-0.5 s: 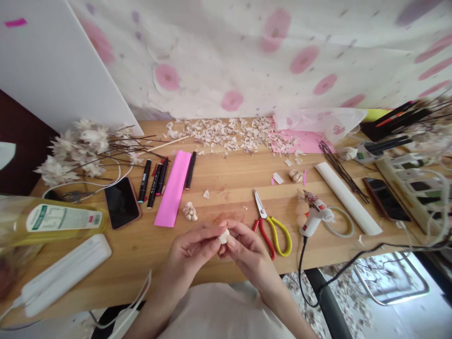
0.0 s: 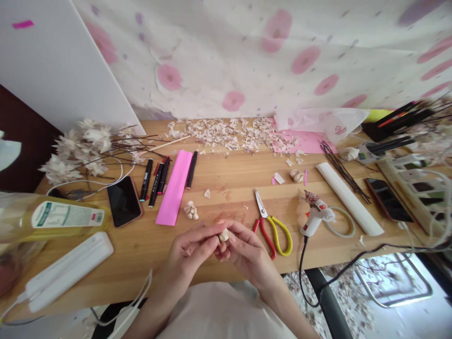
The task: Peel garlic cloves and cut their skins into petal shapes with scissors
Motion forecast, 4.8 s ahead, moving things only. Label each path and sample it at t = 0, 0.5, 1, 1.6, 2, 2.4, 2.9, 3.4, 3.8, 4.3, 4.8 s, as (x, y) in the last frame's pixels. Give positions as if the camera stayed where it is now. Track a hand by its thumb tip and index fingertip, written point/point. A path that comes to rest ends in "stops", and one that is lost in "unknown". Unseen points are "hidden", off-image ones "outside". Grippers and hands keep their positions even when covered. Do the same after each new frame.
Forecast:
white garlic clove: (224, 235) (225, 234) (226, 235) (224, 233) (224, 231) (226, 230) (228, 232) (227, 231) (226, 235) (221, 246) (227, 251)
left hand: (216, 238)/(223, 226) (220, 237)/(228, 225) (221, 236)/(229, 227) (218, 236)/(217, 234) (213, 237)/(226, 234) (215, 241)/(225, 233) (216, 241)/(224, 234) (217, 239)/(226, 233) (226, 246)/(227, 229) (223, 251)/(225, 236) (227, 256)/(228, 240)
right hand: (230, 234)/(219, 226) (229, 234)/(219, 227) (230, 234)/(220, 225) (229, 236)/(219, 225) (228, 228)/(216, 224) (227, 231)/(217, 227) (227, 236)/(220, 228) (227, 237)/(225, 227) (231, 233)/(222, 225) (226, 247)/(212, 239) (231, 259)/(221, 250)

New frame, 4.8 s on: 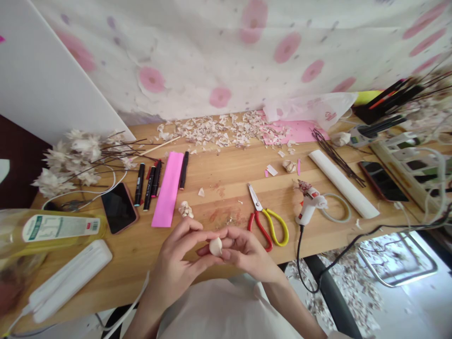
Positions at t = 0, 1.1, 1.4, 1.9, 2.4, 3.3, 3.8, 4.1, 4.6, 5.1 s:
white garlic clove: (216, 247) (223, 253) (221, 249) (220, 251) (221, 250) (216, 244) (214, 236) (213, 235) (214, 231) (214, 228)
left hand: (218, 252)/(218, 236) (219, 257)/(229, 247) (219, 251)/(219, 243) (223, 255)/(217, 249) (222, 259)/(227, 243) (214, 250)/(221, 235) (213, 239)/(219, 230) (213, 237)/(218, 228) (215, 232)/(219, 226) (216, 227)/(221, 224)
right hand: (220, 254)/(211, 246) (226, 260)/(223, 246) (224, 257)/(215, 244) (229, 260)/(214, 243) (228, 253)/(213, 244) (222, 249)/(205, 246) (222, 242)/(211, 249) (221, 240)/(213, 251) (221, 237)/(215, 246) (222, 233)/(218, 244)

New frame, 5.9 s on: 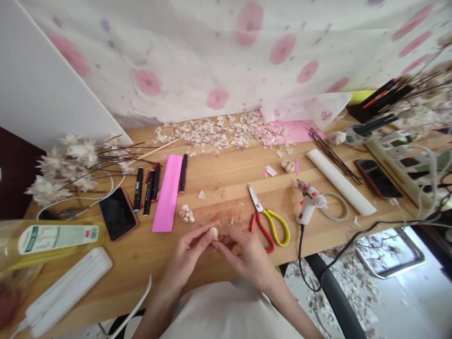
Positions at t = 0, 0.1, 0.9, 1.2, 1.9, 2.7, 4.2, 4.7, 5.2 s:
left hand: (213, 232)/(218, 222) (213, 234)/(218, 224) (215, 238)/(223, 228) (215, 238)/(224, 228) (211, 233)/(211, 229) (219, 232)/(220, 218) (216, 232)/(222, 225) (217, 233)/(220, 222) (214, 231)/(222, 226)
right hand: (215, 244)/(212, 242) (216, 244)/(213, 244) (224, 245)/(217, 249) (224, 244)/(218, 252) (218, 242)/(218, 235) (225, 233)/(221, 234) (223, 237)/(223, 240) stops

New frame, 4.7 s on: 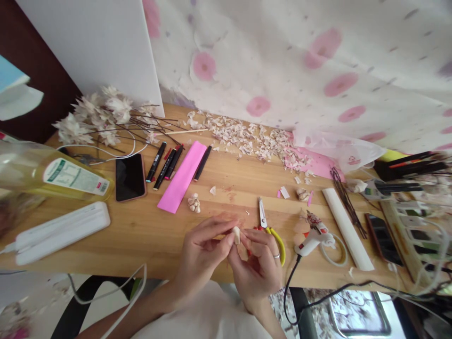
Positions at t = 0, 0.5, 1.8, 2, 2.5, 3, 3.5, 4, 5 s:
left hand: (233, 233)/(242, 223) (231, 229)/(243, 227) (231, 231)/(240, 224) (231, 229)/(240, 223) (229, 228)/(235, 241) (231, 229)/(237, 229) (232, 230)/(237, 227) (229, 226)/(234, 229) (229, 233)/(235, 235)

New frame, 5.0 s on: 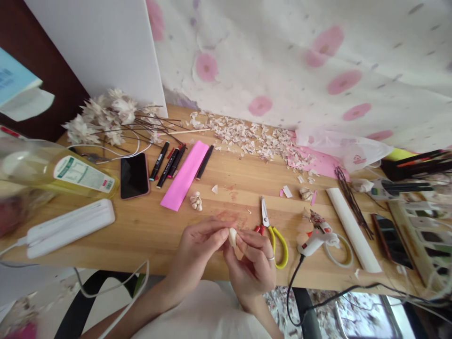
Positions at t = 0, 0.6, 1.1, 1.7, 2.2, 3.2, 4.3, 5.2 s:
white garlic clove: (232, 236) (232, 234) (229, 231) (227, 222) (210, 225) (222, 226) stops
left hand: (230, 229)/(236, 231) (225, 224)/(235, 227) (227, 230)/(232, 221) (230, 239)/(228, 213) (208, 228)/(213, 220) (209, 231)/(225, 223) stops
right hand: (233, 240)/(233, 242) (231, 237)/(234, 238) (230, 236)/(231, 238) (226, 231)/(229, 226) (216, 233)/(214, 228) (225, 226)/(220, 222) (227, 229)/(219, 231) (226, 229)/(217, 231)

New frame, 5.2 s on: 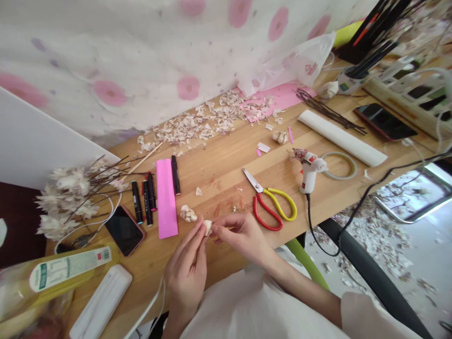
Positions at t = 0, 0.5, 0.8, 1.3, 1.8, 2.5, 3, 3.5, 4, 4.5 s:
left hand: (204, 238)/(207, 226) (206, 238)/(205, 226) (202, 229)/(196, 222) (201, 228)/(194, 223) (210, 230)/(201, 223) (208, 229)/(204, 222) (212, 228)/(205, 222) (212, 238)/(208, 226) (210, 239)/(210, 231) (207, 237)/(210, 226)
right hand: (211, 229)/(204, 236) (210, 226)/(201, 227) (212, 226)/(199, 227) (208, 231)/(200, 227) (215, 226)/(208, 226) (217, 226)/(215, 222) (218, 227)/(213, 224) (211, 243)/(206, 228) (217, 240)/(204, 232) (217, 237)/(204, 229)

